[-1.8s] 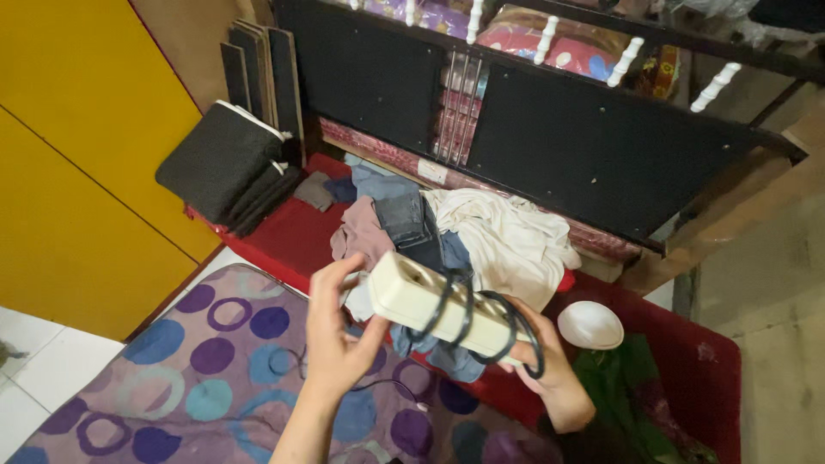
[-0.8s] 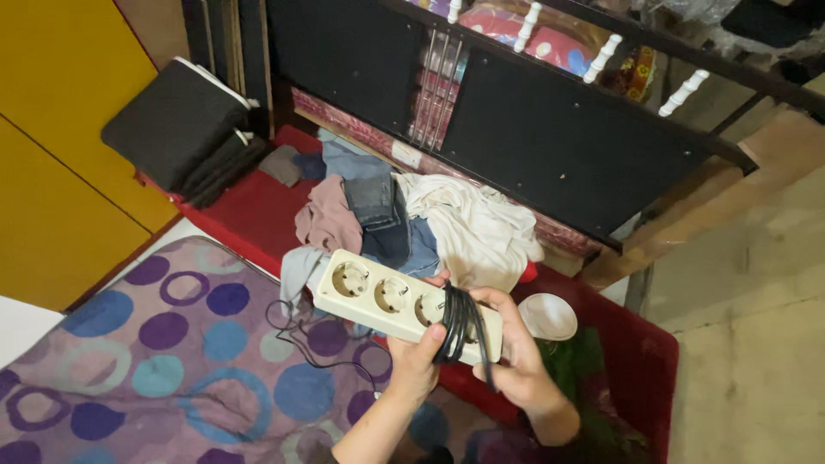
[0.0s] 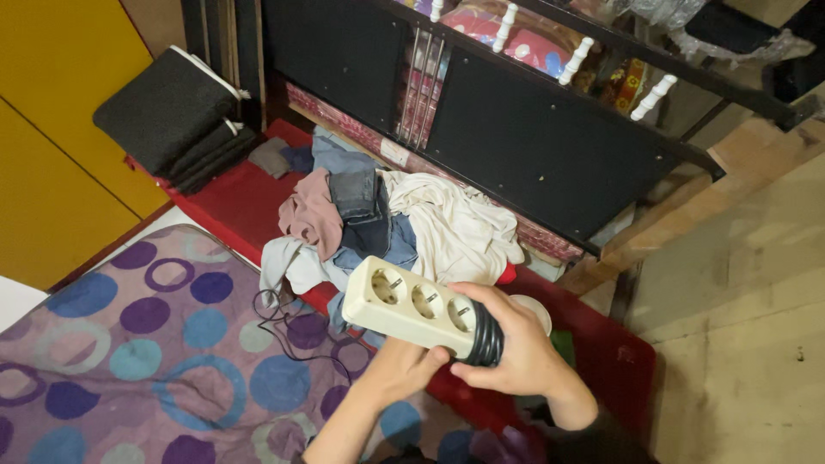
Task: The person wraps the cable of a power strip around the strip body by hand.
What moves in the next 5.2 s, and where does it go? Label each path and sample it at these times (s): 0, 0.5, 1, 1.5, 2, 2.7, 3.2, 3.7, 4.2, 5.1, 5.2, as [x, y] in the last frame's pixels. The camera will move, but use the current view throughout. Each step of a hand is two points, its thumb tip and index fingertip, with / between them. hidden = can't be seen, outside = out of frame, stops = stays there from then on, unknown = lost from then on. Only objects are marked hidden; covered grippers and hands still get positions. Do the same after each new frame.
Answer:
cream power strip with black cable: [428, 316] [472, 277] [437, 345] [481, 271] [450, 303] [462, 334] [461, 307] [472, 344] [469, 358] [523, 289] [510, 290]
left hand: [448, 346]/[453, 318] [449, 357]/[435, 349] [430, 299]/[429, 303] [409, 342]/[401, 336] [460, 343]/[459, 329] [436, 341]/[442, 328] [461, 364]/[448, 354] [448, 315]/[443, 305] [452, 303]/[453, 300] [446, 369]/[443, 357] [472, 388]/[455, 379]
right hand: [457, 372]/[453, 285] [492, 313]/[502, 252] [470, 381]/[467, 303] [489, 307]/[508, 253] [467, 345]/[462, 284] [486, 380]/[474, 308] [493, 344]/[484, 280] [502, 381]/[478, 320] [496, 393]/[479, 329] [522, 330]/[541, 272] [518, 336]/[534, 275]

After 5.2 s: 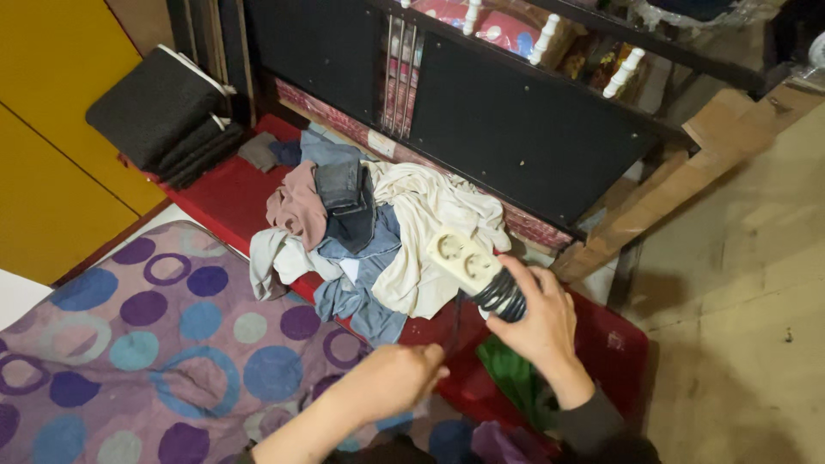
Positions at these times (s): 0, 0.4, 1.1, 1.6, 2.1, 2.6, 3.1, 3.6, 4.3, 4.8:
cream power strip with black cable: [482, 273] [439, 360] [461, 349] [501, 280] [585, 233] [667, 226] [510, 263] [486, 267] [432, 349] [421, 331]
left hand: [442, 369]/[426, 361] [431, 323]/[425, 313] [433, 320]/[450, 304] [417, 328]/[409, 326] [391, 316]/[387, 310] [321, 355]/[322, 358] [385, 312]/[381, 248] [413, 314]/[406, 306] [418, 318]/[421, 315] [399, 318]/[403, 303]
right hand: [492, 319]/[506, 258] [473, 394]/[449, 330] [464, 401]/[463, 290] [500, 316]/[515, 252] [568, 258]/[617, 218] [626, 255]/[696, 227] [516, 301]/[538, 244] [489, 298]/[495, 241] [460, 380]/[430, 313] [432, 374]/[420, 294]

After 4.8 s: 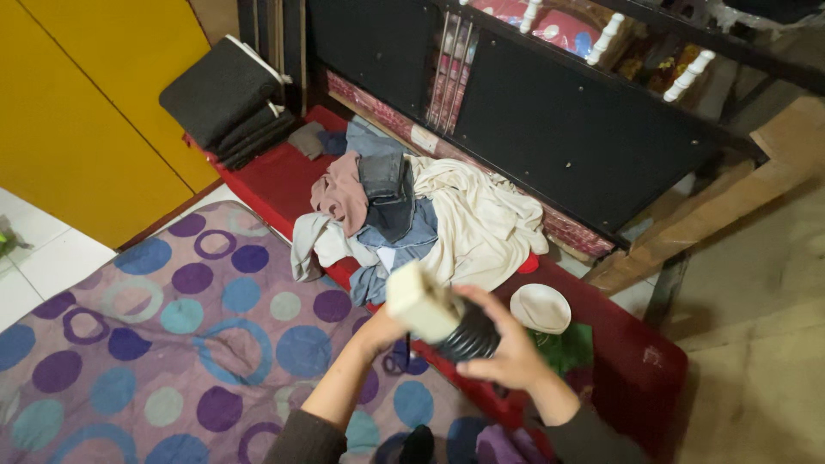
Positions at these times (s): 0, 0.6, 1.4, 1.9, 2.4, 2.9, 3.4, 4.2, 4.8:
cream power strip with black cable: [454, 325] [409, 353] [373, 400] [427, 347] [323, 396] [310, 333] [316, 270] [219, 243] [187, 267]
left hand: [431, 310]/[436, 296] [345, 396]/[337, 380] [361, 359]/[374, 350] [343, 386]/[346, 372] [302, 371]/[313, 349] [292, 376]/[291, 295] [274, 294]/[270, 251] [179, 243]/[202, 230] [170, 247]/[192, 259]
right hand: [464, 368]/[457, 288] [441, 382]/[411, 324] [371, 455]/[366, 365] [448, 380]/[431, 312] [325, 447]/[318, 363] [315, 375]/[324, 300] [332, 301]/[335, 243] [228, 274]/[210, 213] [202, 289]/[151, 249]

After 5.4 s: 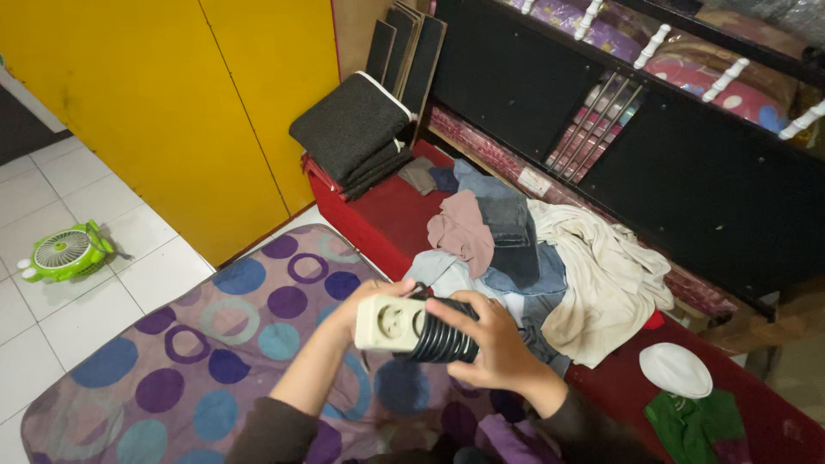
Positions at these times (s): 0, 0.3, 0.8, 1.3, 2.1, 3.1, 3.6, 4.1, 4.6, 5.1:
cream power strip with black cable: [436, 330] [479, 280] [471, 305] [444, 335] [462, 286] [478, 306] [465, 308] [468, 296] [452, 309] [468, 364]
left hand: [409, 286]/[414, 301] [394, 303]/[392, 283] [410, 320]/[412, 304] [419, 293]/[426, 295] [395, 325]/[406, 298] [435, 304]/[448, 271] [438, 301]/[435, 266] [443, 291]/[412, 255] [422, 277]/[448, 277] [466, 309]/[481, 319]
right hand: [452, 363]/[431, 304] [481, 318]/[501, 248] [480, 333]/[461, 283] [466, 367]/[446, 311] [470, 318]/[471, 270] [486, 345]/[483, 277] [481, 346]/[474, 284] [479, 334]/[480, 275] [467, 347]/[494, 277] [523, 260]/[502, 247]

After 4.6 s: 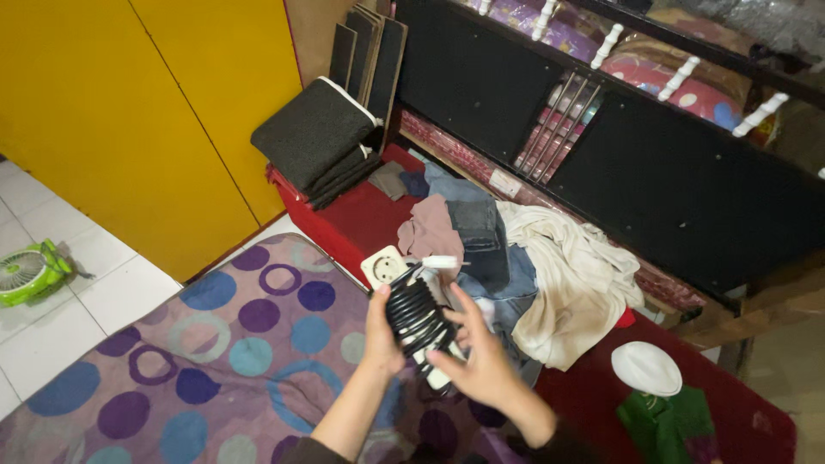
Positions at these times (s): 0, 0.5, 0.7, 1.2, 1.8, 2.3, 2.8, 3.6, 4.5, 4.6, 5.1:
cream power strip with black cable: [416, 318] [432, 376] [426, 368] [428, 371] [429, 375] [429, 372] [433, 367] [435, 371] [436, 359] [436, 360] [429, 362]
left hand: [385, 286]/[413, 284] [430, 318]/[448, 326] [415, 312]/[431, 297] [423, 322]/[440, 321] [444, 338]/[434, 309] [425, 329]/[423, 313] [407, 309]/[440, 322] [411, 307]/[442, 323] [398, 310]/[429, 317] [403, 315]/[428, 322] [427, 333]/[414, 294]
right hand: [430, 358]/[457, 284] [481, 267]/[462, 253] [492, 296]/[464, 267] [468, 292]/[468, 251] [440, 318]/[420, 307] [465, 327]/[443, 298] [454, 317]/[458, 308] [460, 331]/[467, 321] [448, 332]/[449, 309] [448, 332]/[448, 313] [467, 340]/[463, 308]

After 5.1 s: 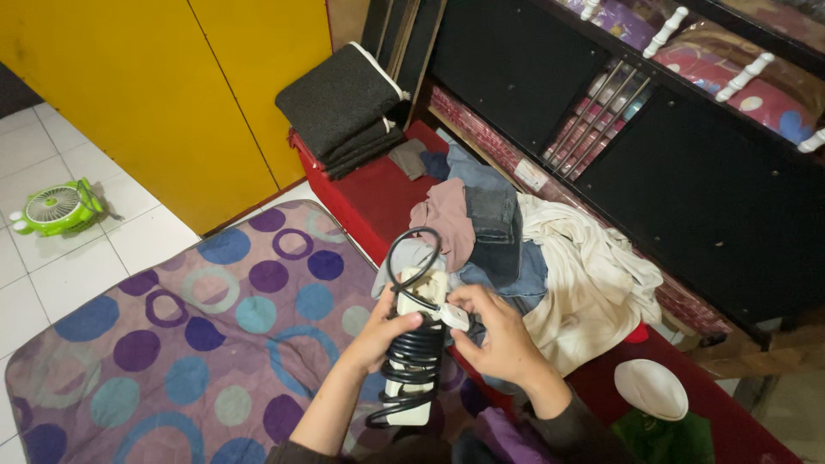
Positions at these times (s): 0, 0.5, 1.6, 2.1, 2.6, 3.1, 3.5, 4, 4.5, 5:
cream power strip with black cable: [415, 348] [413, 345] [420, 332] [415, 333] [390, 277] [422, 288] [424, 284] [416, 288] [399, 282] [372, 302]
left hand: [417, 319]/[411, 278] [434, 344]/[402, 267] [406, 292]/[409, 288] [407, 302]/[410, 277] [347, 268]/[366, 249] [358, 272]/[363, 254] [315, 260]/[360, 249] [372, 275]/[329, 255] [365, 277]/[356, 247] [330, 294]/[386, 259]
right hand: [455, 332]/[454, 299] [476, 333]/[448, 268] [465, 321]/[445, 280] [464, 342]/[453, 286] [437, 332]/[435, 282] [486, 287]/[468, 270] [492, 287]/[471, 273] [483, 291]/[467, 270] [453, 319]/[460, 281] [467, 318]/[454, 311]

